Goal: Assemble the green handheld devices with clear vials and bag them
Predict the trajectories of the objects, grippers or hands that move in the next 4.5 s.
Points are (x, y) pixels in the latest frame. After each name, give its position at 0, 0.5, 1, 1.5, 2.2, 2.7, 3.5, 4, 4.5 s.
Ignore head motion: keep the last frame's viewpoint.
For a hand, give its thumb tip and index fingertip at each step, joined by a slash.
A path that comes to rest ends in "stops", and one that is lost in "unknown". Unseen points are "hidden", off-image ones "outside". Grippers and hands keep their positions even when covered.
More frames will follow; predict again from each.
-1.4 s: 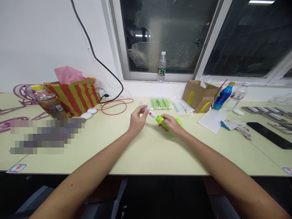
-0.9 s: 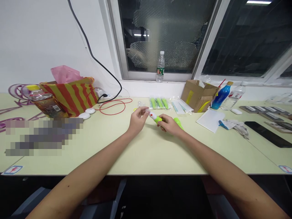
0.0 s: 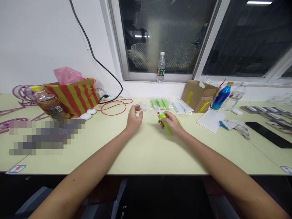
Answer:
clear plastic cap: (143, 108) (142, 108) (144, 106) (152, 112) (150, 110) (153, 109) (155, 109) (154, 108) (150, 106)
left hand: (142, 112)/(140, 107) (142, 111)/(142, 104) (144, 106)/(139, 101) (155, 114)/(152, 107) (157, 113)/(149, 106) (156, 113)/(157, 113) (158, 113)/(158, 114) (159, 113)/(160, 112) (155, 110)/(156, 109)
right hand: (162, 118)/(161, 117) (163, 117)/(162, 116) (159, 119)/(157, 113) (158, 121)/(156, 113) (157, 119)/(161, 119) (161, 117)/(162, 119) (161, 116)/(162, 118) (161, 114)/(158, 123) (159, 119)/(159, 123)

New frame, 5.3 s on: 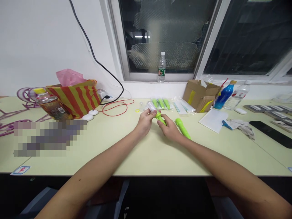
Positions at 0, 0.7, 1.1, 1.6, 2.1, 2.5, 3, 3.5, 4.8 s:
green handheld device: (162, 120) (161, 120) (162, 123) (157, 122) (155, 127) (156, 123) (158, 128) (150, 132) (153, 138)
clear plastic cap: (151, 107) (150, 109) (153, 108) (147, 114) (145, 114) (143, 114) (145, 115) (144, 117) (148, 121)
clear plastic bag with teal insert: (177, 107) (177, 107) (177, 107) (177, 107) (177, 107) (177, 106) (176, 104) (166, 104) (167, 118)
left hand: (157, 110)/(158, 110) (157, 111)/(156, 111) (158, 112)/(159, 110) (150, 101)/(148, 107) (153, 102)/(145, 108) (147, 109)/(144, 109) (151, 113)/(147, 112) (149, 108)/(146, 108) (153, 113)/(151, 113)
right hand: (159, 121)/(157, 117) (158, 121)/(160, 122) (161, 118)/(158, 127) (155, 124)/(158, 125) (153, 121)/(154, 127) (179, 108)/(182, 106) (177, 109)/(184, 105) (175, 114)/(176, 103) (163, 121)/(165, 110)

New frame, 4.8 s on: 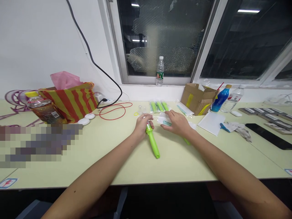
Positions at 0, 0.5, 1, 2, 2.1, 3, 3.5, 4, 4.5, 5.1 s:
green handheld device: (153, 142) (150, 143) (140, 147) (144, 148) (143, 147) (137, 148) (140, 143) (142, 139) (144, 108) (157, 114)
clear plastic cap: (148, 125) hidden hidden hidden hidden hidden hidden (143, 119) (126, 100) (139, 104)
left hand: (153, 117)/(150, 117) (152, 118)/(151, 116) (155, 122)/(158, 118) (163, 120)/(162, 122) (163, 120)/(162, 122) (162, 130)/(163, 127) (152, 116)/(152, 117) (149, 112)/(147, 107) (130, 94)/(124, 93) (147, 103)/(139, 101)
right hand: (162, 125)/(165, 114) (164, 126)/(165, 116) (165, 125)/(165, 113) (162, 126)/(164, 116) (164, 125)/(165, 116) (163, 128)/(163, 120) (164, 126)/(165, 116) (167, 123)/(169, 114) (166, 125)/(167, 116) (165, 124)/(167, 116)

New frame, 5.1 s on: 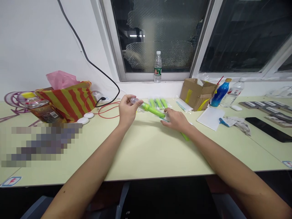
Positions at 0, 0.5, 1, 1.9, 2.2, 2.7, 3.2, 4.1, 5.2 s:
green handheld device: (154, 111) (158, 113) (160, 114) (164, 114) (164, 114) (164, 115) (165, 116) (167, 117) (149, 148)
clear plastic cap: (136, 102) (142, 108) (144, 109) (149, 107) (149, 108) (151, 109) (154, 111) (159, 113) (151, 124)
clear plastic bag with teal insert: (167, 118) (166, 117) (166, 116) (166, 116) (166, 116) (165, 116) (164, 115) (163, 115) (148, 151)
left hand: (143, 100)/(136, 98) (143, 101)/(136, 105) (144, 102)/(142, 105) (150, 109)/(148, 103) (150, 109)/(147, 104) (151, 110)/(149, 105) (153, 111)/(152, 106) (156, 112)/(156, 110) (151, 116)/(151, 116)
right hand: (163, 121)/(165, 113) (162, 121)/(164, 112) (163, 120)/(164, 111) (163, 119)/(165, 111) (164, 118)/(166, 112) (163, 120)/(165, 112) (162, 120)/(164, 113) (161, 119)/(163, 113) (155, 117)/(156, 118)

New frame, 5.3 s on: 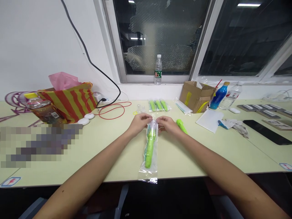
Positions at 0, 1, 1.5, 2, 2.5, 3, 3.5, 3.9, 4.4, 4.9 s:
green handheld device: (149, 150) (156, 150) (159, 150) (158, 146) (158, 149) (159, 148) (159, 149) (159, 149) (159, 149) (161, 151)
clear plastic cap: (152, 127) (156, 128) (157, 127) (155, 124) (157, 126) stops
clear plastic bag with teal insert: (149, 152) (158, 152) (161, 152) (159, 147) (159, 151) (160, 150) (160, 150) (160, 150) (161, 151) (163, 153)
left hand: (154, 119)/(153, 119) (154, 123)/(152, 124) (154, 123)/(152, 123) (151, 120)/(151, 116) (153, 120)/(154, 118) (154, 120)/(154, 117) (155, 120)/(155, 120) (153, 122)/(156, 123) (151, 123)/(154, 124) (157, 121)/(158, 126)
right hand: (156, 121)/(157, 121) (157, 123)/(158, 123) (159, 123)/(159, 122) (161, 121)/(160, 117) (159, 121)/(158, 120) (161, 121)/(160, 118) (161, 121)/(162, 120) (163, 122)/(163, 123) (158, 122)/(160, 125) (161, 123)/(163, 125)

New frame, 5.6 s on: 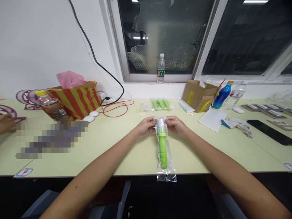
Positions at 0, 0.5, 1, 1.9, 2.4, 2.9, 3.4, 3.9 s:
green handheld device: (163, 150) (162, 140) (159, 123) stops
clear plastic cap: (162, 124) (156, 118) (147, 111) (144, 118) stops
clear plastic bag with teal insert: (165, 151) (164, 141) (159, 125) (160, 124) stops
left hand: (158, 120)/(159, 123) (154, 116)/(155, 117) (144, 109)/(144, 110) (142, 114)/(145, 113) (143, 115)/(145, 114) (143, 115)/(145, 113) (146, 114)/(146, 115) (146, 113)/(146, 113)
right hand: (164, 121)/(167, 124) (164, 117)/(163, 122) (162, 128)/(160, 129) (168, 128)/(165, 127) stops

